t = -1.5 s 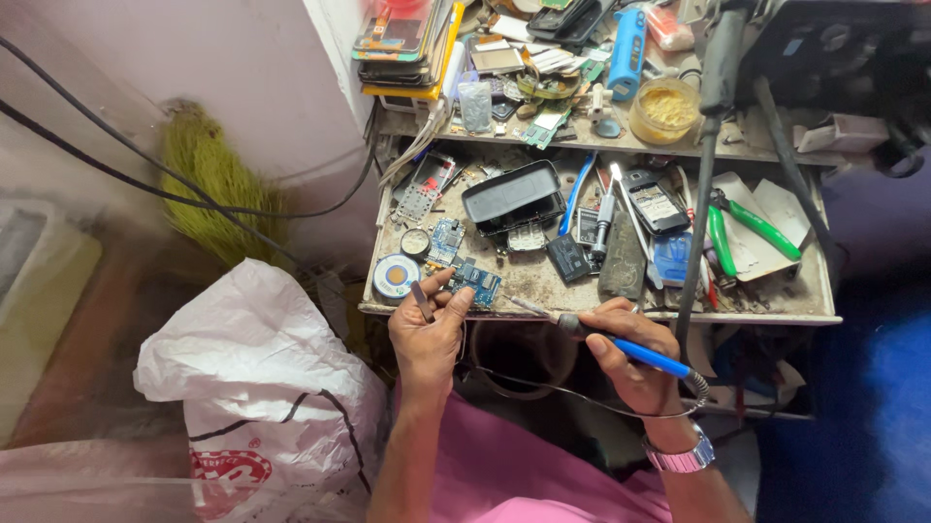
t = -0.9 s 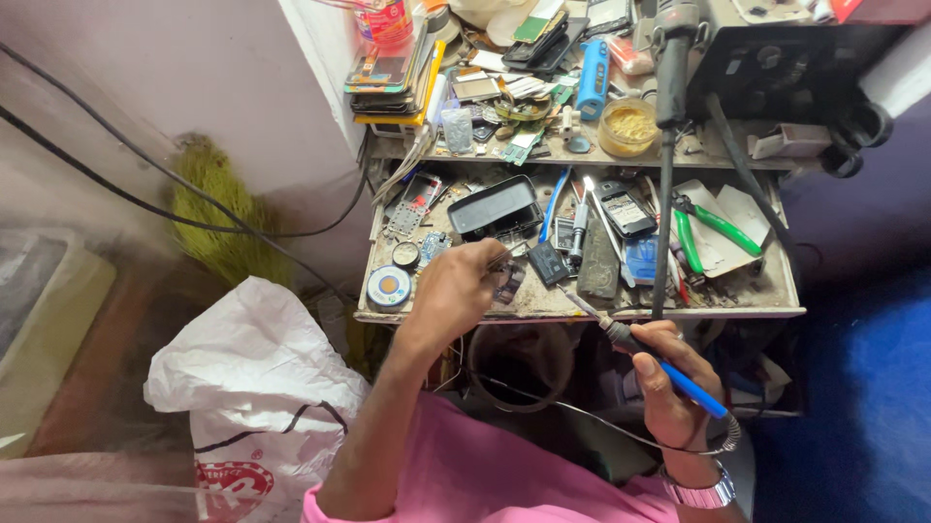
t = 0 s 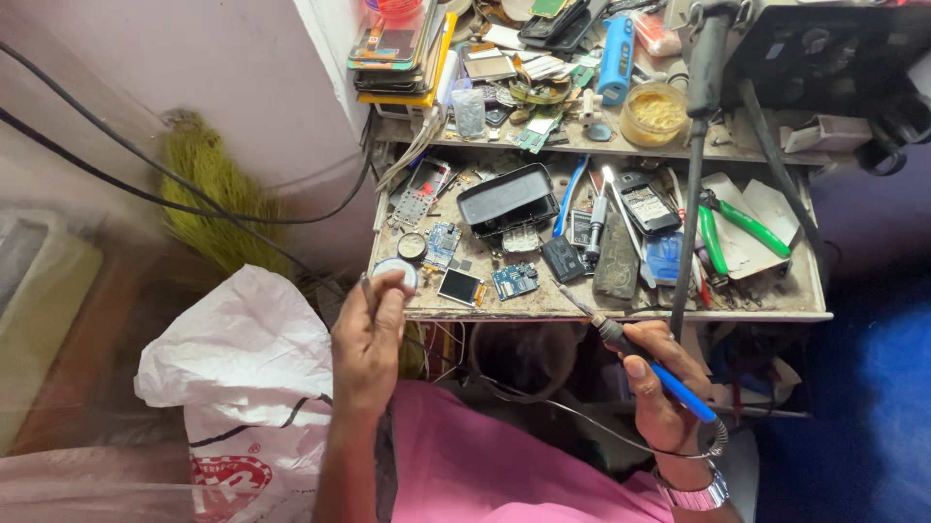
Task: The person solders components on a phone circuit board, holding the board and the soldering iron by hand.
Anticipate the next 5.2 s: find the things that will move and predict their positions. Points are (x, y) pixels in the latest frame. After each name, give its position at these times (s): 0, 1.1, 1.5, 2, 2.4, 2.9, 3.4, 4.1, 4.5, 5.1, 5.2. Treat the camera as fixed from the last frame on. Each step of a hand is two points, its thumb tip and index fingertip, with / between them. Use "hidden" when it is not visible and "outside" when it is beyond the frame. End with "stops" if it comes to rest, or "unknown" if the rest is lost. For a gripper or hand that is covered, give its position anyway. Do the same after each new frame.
blue-handled soldering iron: (647, 366) (629, 349) (592, 364) (644, 278) (591, 283) (569, 295) (577, 277) (571, 358) stops
small white-backed LCD with orange ribbon: (461, 286) (493, 297) (514, 302) (470, 291) (462, 280) (475, 288) (476, 297) (478, 293) stops
flat grey metal tweezers: (368, 295) (502, 327) (526, 349) (599, 236) (560, 280) (555, 260) (566, 265) (581, 272) stops
left hand: (402, 291)/(408, 274) (479, 312)/(483, 293) (494, 314)/(495, 309) (464, 302)/(458, 283) (469, 288)/(453, 275) (488, 299)/(470, 270) (487, 311)/(479, 275) (485, 310)/(478, 292) (483, 311)/(480, 293) (483, 315)/(482, 299) (483, 316)/(482, 301)
right hand: (630, 360)/(628, 328) (598, 356)/(607, 316) (544, 353)/(564, 321) (626, 261)/(639, 240) (568, 275)/(573, 248) (556, 292)/(562, 262) (558, 270)/(566, 248) (551, 345)/(562, 312) (555, 350)/(563, 318) (551, 347)/(560, 324) (554, 347)/(561, 326)

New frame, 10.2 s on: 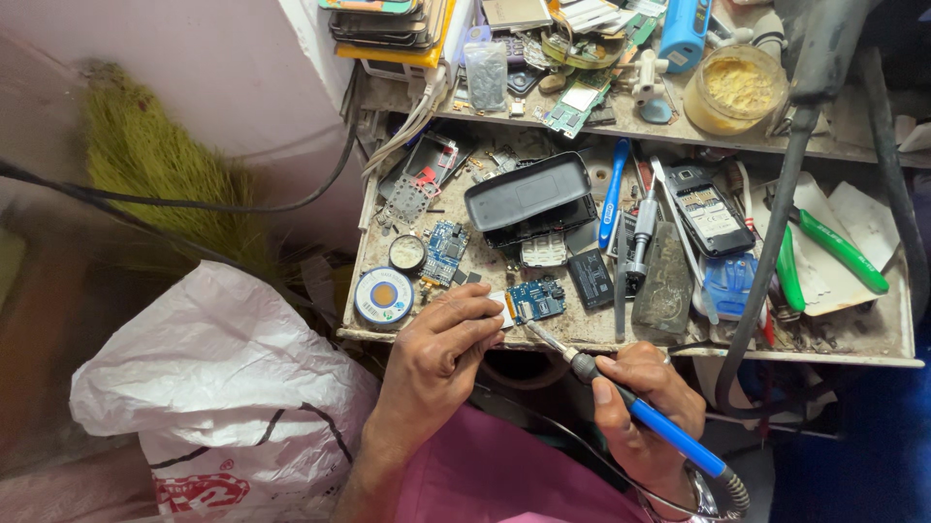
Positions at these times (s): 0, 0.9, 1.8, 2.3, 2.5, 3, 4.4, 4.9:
blue-handled soldering iron: (623, 398) (622, 397) (616, 397) (618, 395) (614, 397) (610, 397) (605, 395) (602, 393)
right hand: (595, 379)/(605, 364) (595, 378)/(605, 363) (590, 377)/(600, 362) (587, 375)/(598, 361) (586, 376)/(597, 361) (581, 375)/(594, 362) (574, 371)/(590, 359) (572, 370)/(588, 358)

